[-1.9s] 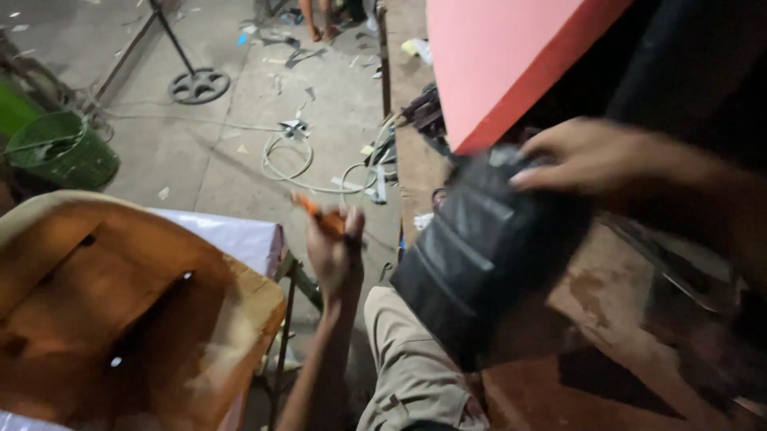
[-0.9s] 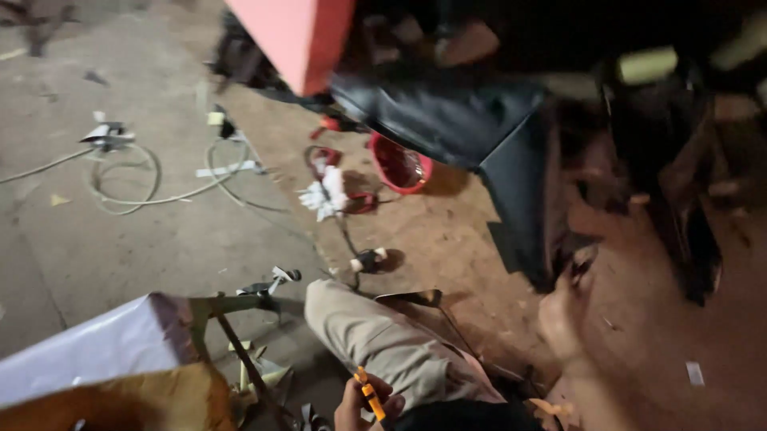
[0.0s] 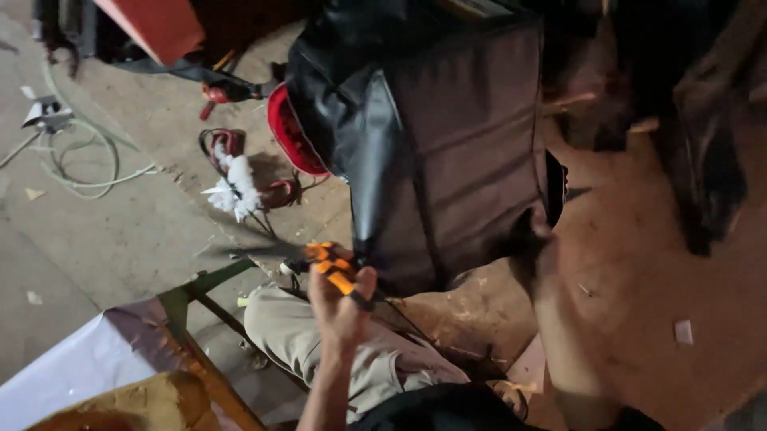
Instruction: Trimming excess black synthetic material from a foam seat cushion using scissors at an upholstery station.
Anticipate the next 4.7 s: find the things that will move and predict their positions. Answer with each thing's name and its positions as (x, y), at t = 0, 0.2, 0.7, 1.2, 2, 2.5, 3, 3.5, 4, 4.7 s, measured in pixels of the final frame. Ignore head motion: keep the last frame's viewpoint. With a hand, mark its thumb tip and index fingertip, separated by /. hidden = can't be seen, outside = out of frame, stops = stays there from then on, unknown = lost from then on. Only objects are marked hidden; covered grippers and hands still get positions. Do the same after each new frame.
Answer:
orange and black scissors: (306, 255) (252, 259) (222, 421) outside outside (389, 410) (372, 355) (357, 351) (360, 404) (365, 410)
black synthetic leather seat cover: (431, 150) (428, 139) outside (310, 300) (284, 292) (265, 295) (262, 285) (252, 289) (256, 313) (261, 311)
left hand: (375, 269)/(355, 256) (345, 257)/(317, 241) outside outside outside outside (386, 406)/(368, 403) (365, 404)/(349, 414) outside outside
right hand: (527, 214)/(526, 209) (530, 201)/(549, 176) outside (435, 245)/(431, 208) (397, 292)/(384, 286) (364, 295)/(349, 257) (363, 280)/(360, 249) (355, 311)/(348, 272) (348, 365)/(342, 324) (372, 369)/(358, 314)

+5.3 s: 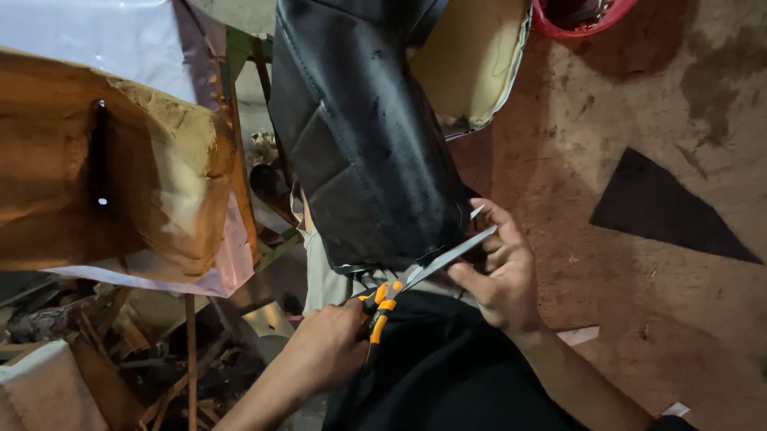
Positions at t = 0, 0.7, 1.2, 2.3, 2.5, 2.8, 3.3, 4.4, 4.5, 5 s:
orange and black scissors: (403, 284) (406, 286) (406, 286) (390, 296) (383, 293) (377, 297) (363, 299) (366, 307) (364, 313) (359, 304)
black synthetic leather seat cover: (372, 132) (364, 141) (357, 141) (330, 146) (332, 146) (324, 149) stops
left hand: (362, 340)/(353, 331) (377, 343)/(360, 329) (379, 344)/(361, 330) (380, 361)/(367, 349) (376, 356)/(365, 339) (368, 360)/(350, 348) (353, 360)/(331, 352) (360, 371)/(343, 365) (357, 381)/(343, 368) (353, 374)/(335, 367)
right hand: (452, 264)/(471, 203) (436, 273)/(456, 208) (422, 279)/(435, 215) (403, 271)/(410, 218) (399, 273)/(407, 229) (389, 282)/(396, 283) (376, 285)/(387, 289) (381, 275)/(385, 270) (381, 267)/(391, 270) (369, 283)/(374, 286)

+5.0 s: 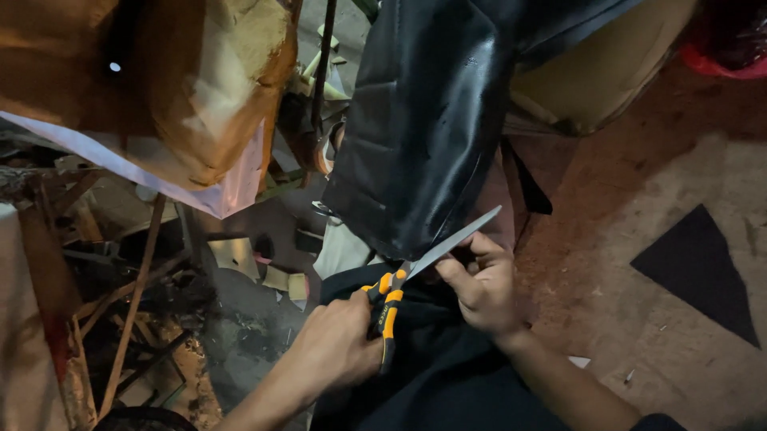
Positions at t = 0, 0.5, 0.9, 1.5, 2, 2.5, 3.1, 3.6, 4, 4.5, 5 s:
orange and black scissors: (406, 272) (407, 277) (410, 278) (412, 270) (414, 267) (412, 270) (415, 265) (418, 261) (416, 263) (420, 259) (424, 250)
left hand: (384, 340)/(364, 327) (377, 338)/(365, 335) (382, 345)/(377, 336) (393, 332)/(379, 319) (389, 326)/(380, 318) (394, 329)/(382, 321) (391, 322)/(376, 318) (387, 323)/(380, 322) (389, 318)/(386, 309) (402, 321)/(388, 318) (401, 312)/(385, 311)
right hand: (437, 254)/(441, 259) (439, 259)/(440, 261) (449, 251)/(445, 241) (441, 247)/(439, 248) (442, 250)/(436, 246) (458, 238)/(453, 238) (452, 241)/(457, 235) (446, 243)/(442, 240) (439, 245)/(437, 243) (460, 226)/(464, 231) (459, 228)/(462, 229)

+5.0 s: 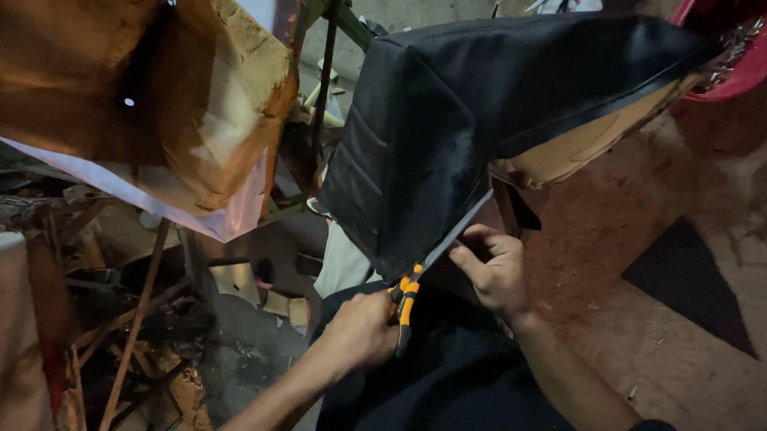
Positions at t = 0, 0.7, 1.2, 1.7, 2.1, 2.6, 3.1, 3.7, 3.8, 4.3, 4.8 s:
orange and black scissors: (421, 267) (427, 256) (417, 267) (393, 210) (427, 207) (443, 203) (427, 199) (377, 168) (343, 162) (271, 165) (222, 313)
black synthetic leather seat cover: (437, 126) (453, 130) (456, 129) (461, 127) (455, 121) (459, 123) (451, 125) (466, 128) (467, 125) (432, 112) (407, 170)
left hand: (400, 328)/(384, 327) (396, 308)/(382, 297) (392, 323)/(370, 314) (414, 271)/(399, 240) (453, 265)/(435, 242) (461, 254)/(433, 240) (446, 252)/(426, 242) (381, 196)/(353, 185) (360, 181)/(330, 175) (301, 177)/(284, 175) (260, 316)/(244, 318)
right hand: (452, 244)/(455, 245) (441, 248)/(446, 252) (482, 226)/(482, 223) (494, 207)/(501, 204) (472, 230)/(479, 236) (488, 240)/(492, 241) (578, 241)/(562, 232) (498, 180)/(495, 187) (507, 167)/(500, 161) (571, 66)/(598, 38) (441, 216)/(485, 169)

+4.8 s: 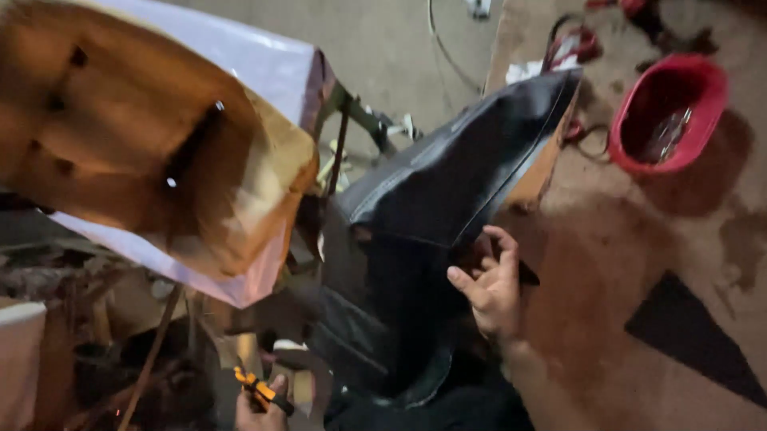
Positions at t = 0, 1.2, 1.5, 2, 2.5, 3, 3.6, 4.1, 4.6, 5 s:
orange and black scissors: (243, 376) (425, 369) (437, 380) (454, 321) (460, 302) (462, 298) (454, 306) (453, 296) (446, 298) (441, 303)
black synthetic leather seat cover: (419, 233) (402, 229) (413, 221) (420, 223) (432, 209) (444, 206) (442, 203) (440, 205) (446, 204) (446, 205)
left hand: (280, 378)/(263, 381) outside outside (473, 388)/(468, 395) (466, 364)/(447, 361) (464, 358)/(441, 363) (450, 367)/(436, 378) (456, 356)/(432, 362) (441, 359)/(422, 363) (430, 361)/(415, 363)
right hand: (451, 271)/(485, 231) (449, 265)/(443, 226) (465, 253)/(461, 204) (475, 264)/(484, 208) (482, 284)/(497, 222) (482, 285)/(504, 228) (483, 275)/(503, 227) (476, 276)/(500, 227) (474, 281)/(506, 230) (470, 282)/(500, 234)

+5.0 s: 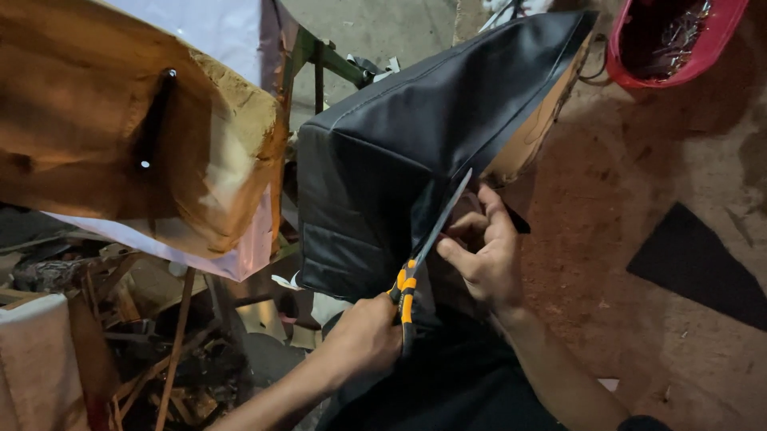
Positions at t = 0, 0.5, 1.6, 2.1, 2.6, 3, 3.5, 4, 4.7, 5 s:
orange and black scissors: (415, 263) (420, 274) (409, 279) (413, 270) (416, 263) (415, 266) (421, 265) (421, 266) (425, 266) (428, 267)
black synthetic leather seat cover: (407, 156) (408, 156) (418, 165) (423, 162) (428, 163) (430, 163) (432, 167) (432, 167) (433, 172) (432, 176)
left hand: (405, 324)/(392, 327) (411, 342)/(403, 335) (371, 346)/(370, 345) (397, 335)/(370, 327) (399, 324)/(369, 318) (374, 324)/(367, 323) (390, 326)/(368, 313) (380, 317)/(368, 314) (376, 313)/(364, 314) (386, 313)/(368, 306)
right hand: (439, 239)/(472, 182) (460, 220)/(458, 218) (447, 247)/(481, 263) (450, 254)/(452, 261) (446, 255)/(455, 264) (448, 256)/(451, 263) (455, 257)/(464, 269) (463, 255)/(488, 273) (467, 254)/(467, 260) (465, 260)/(459, 263)

